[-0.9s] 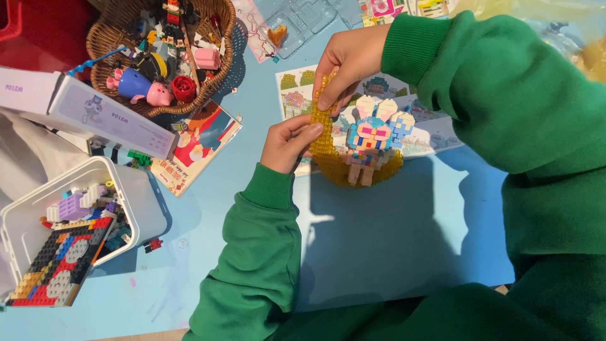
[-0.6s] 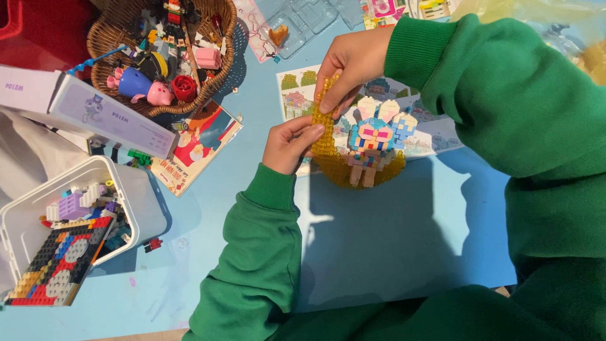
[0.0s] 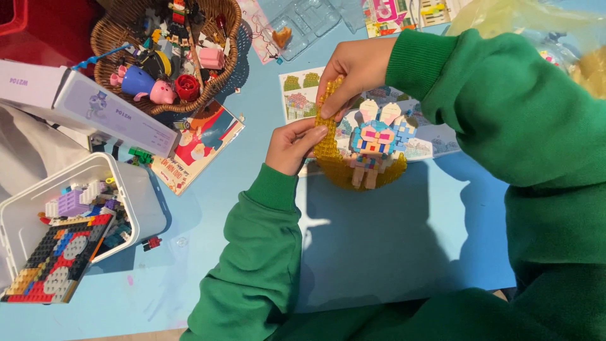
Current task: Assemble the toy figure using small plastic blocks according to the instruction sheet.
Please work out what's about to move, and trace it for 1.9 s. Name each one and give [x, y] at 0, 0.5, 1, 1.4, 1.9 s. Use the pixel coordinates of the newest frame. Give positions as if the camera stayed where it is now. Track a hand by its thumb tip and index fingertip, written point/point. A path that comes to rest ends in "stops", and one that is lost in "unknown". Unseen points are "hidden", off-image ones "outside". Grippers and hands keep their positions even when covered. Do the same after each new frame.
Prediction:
block bunny figure on a yellow crescent moon: [365, 145] [352, 152] [347, 173] [346, 175] [351, 162]
left hand: [322, 130]/[326, 122] [319, 123]/[322, 105] [324, 121]/[335, 127] [324, 118]/[337, 126] [317, 111]/[331, 113]
right hand: [322, 115]/[323, 114] [332, 107]/[327, 111] [346, 127]/[343, 116] [346, 129]/[345, 118] [339, 115]/[335, 102]

